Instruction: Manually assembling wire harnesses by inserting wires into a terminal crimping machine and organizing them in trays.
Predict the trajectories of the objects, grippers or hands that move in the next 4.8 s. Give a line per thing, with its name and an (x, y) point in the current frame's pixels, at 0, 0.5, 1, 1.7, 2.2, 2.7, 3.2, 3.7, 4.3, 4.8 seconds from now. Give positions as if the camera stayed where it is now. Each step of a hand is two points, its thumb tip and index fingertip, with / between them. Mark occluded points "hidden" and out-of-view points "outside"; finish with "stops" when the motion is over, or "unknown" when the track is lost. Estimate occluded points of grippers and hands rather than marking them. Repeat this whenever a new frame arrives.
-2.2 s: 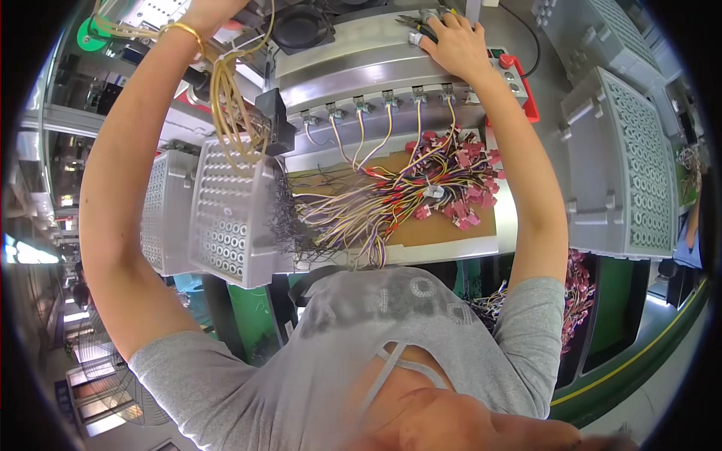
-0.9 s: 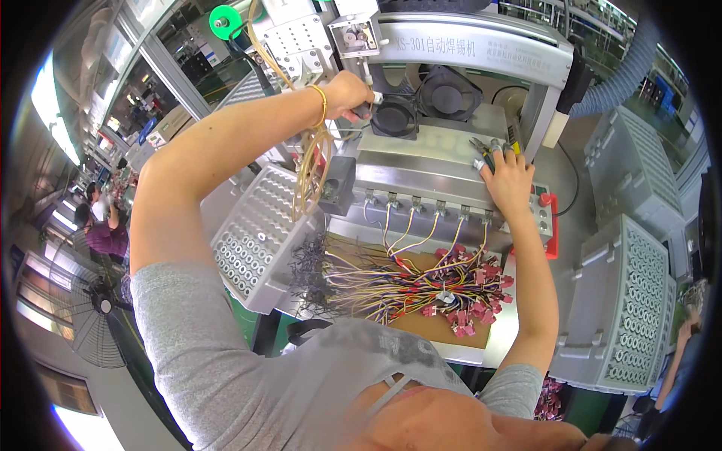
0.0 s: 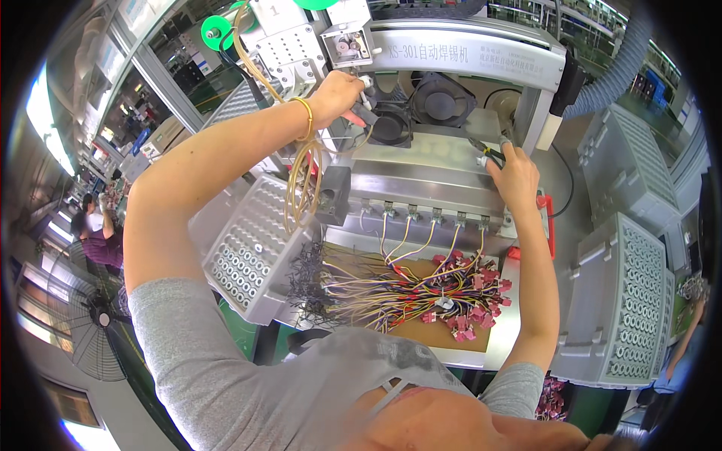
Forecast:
green-handled cutting pliers: (490, 152) (451, 127) (394, 87) (464, 135) (469, 146) (474, 157) stops
thin silver piece of solder wire: hidden (363, 87) (364, 96) (400, 111) (414, 92) hidden hidden hidden hidden hidden
yellowish solder feed tube: (361, 142) (365, 173) (357, 177) (361, 176) (373, 157) (362, 145) (362, 137) stops
left hand: (365, 85)/(367, 97) (379, 126)/(372, 129) (377, 132)/(374, 134) (388, 141)/(385, 149) (409, 146)/(411, 146) (372, 106)/(374, 106) (365, 99)/(365, 103) stops
right hand: (488, 163)/(504, 148) (452, 146)/(463, 124) (403, 104)/(409, 74) (465, 145)/(472, 130) (448, 126)/(445, 125) unknown

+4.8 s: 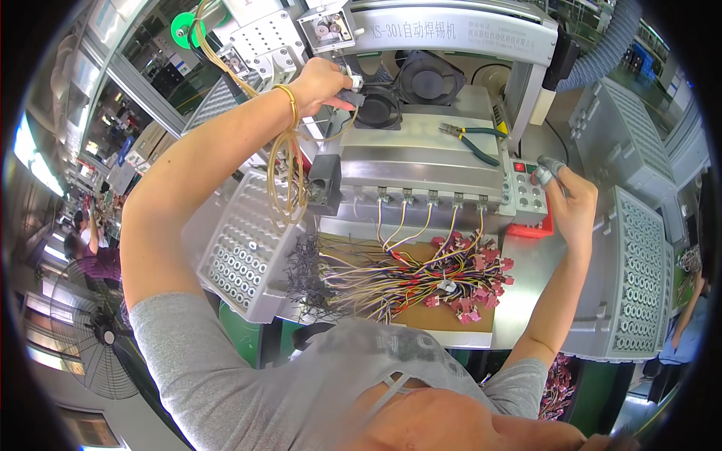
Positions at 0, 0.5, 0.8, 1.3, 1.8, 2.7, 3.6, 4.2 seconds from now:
yellowish solder feed tube: (349, 123) (343, 119) (341, 116) (321, 109) (330, 108) (340, 86) stops
left hand: (352, 83)/(352, 87) (348, 72)/(346, 75) (346, 66)/(345, 71) (341, 64)/(336, 73) (331, 62)/(332, 61) (223, 72)/(230, 71) (377, 367)/(416, 323) (227, 365)/(243, 355)
right hand: (545, 174)/(553, 183) (507, 186)/(485, 168) (365, 106)/(368, 101) (347, 80)/(340, 83) (347, 80)/(344, 84) (505, 195)/(502, 177) (493, 251)/(505, 165) (543, 217)/(545, 202)

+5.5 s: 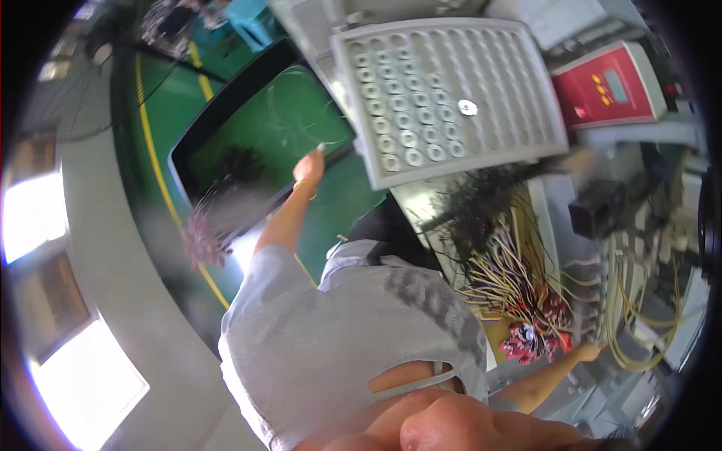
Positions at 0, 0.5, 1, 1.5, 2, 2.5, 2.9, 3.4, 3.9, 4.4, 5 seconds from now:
thin silver piece of solder wire: (300, 107) (283, 114) (287, 110) (291, 106) (294, 102) (292, 105) (290, 106) (292, 107) (278, 109) (279, 114) (280, 119)
left hand: (318, 149)/(315, 157) (311, 136)/(303, 154) (314, 135)/(309, 147) (325, 130)/(319, 142) (312, 132)/(305, 143) (306, 136)/(296, 146) (300, 133)/(293, 145) (305, 132)/(297, 146) (299, 134)/(292, 145) (301, 145)/(295, 150) (304, 141)/(299, 153)

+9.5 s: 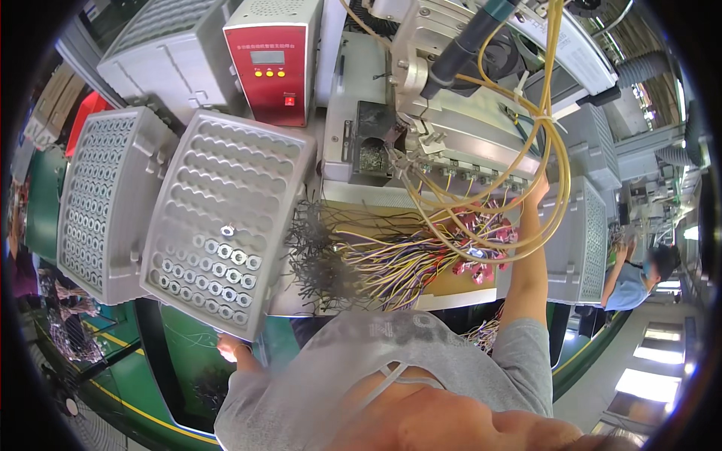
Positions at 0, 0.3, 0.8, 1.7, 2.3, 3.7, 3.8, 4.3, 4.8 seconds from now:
right hand: (527, 167)/(538, 158) (535, 163)/(535, 160) (543, 165)/(536, 159) (528, 166)/(538, 158) (529, 167)/(538, 159) (529, 168)/(539, 159) (527, 168)/(538, 158) (529, 171)/(537, 158) (543, 165)/(532, 159)

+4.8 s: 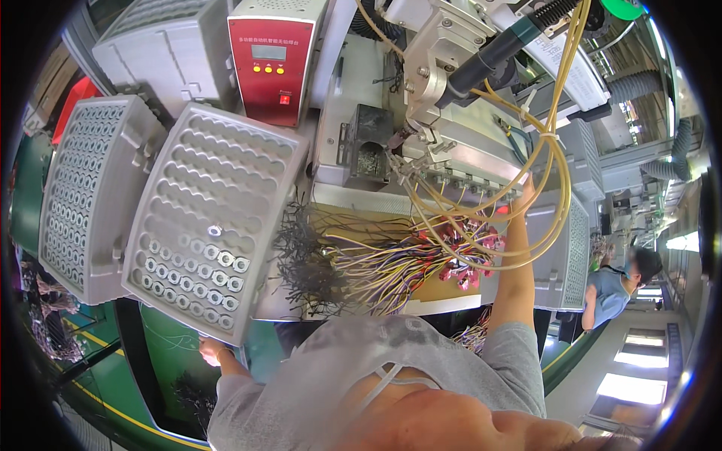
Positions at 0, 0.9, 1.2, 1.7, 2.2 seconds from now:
right hand: (530, 176)/(519, 170) (529, 175)/(519, 171) (529, 174)/(519, 170) (520, 175)/(523, 170) (514, 176)/(520, 169)

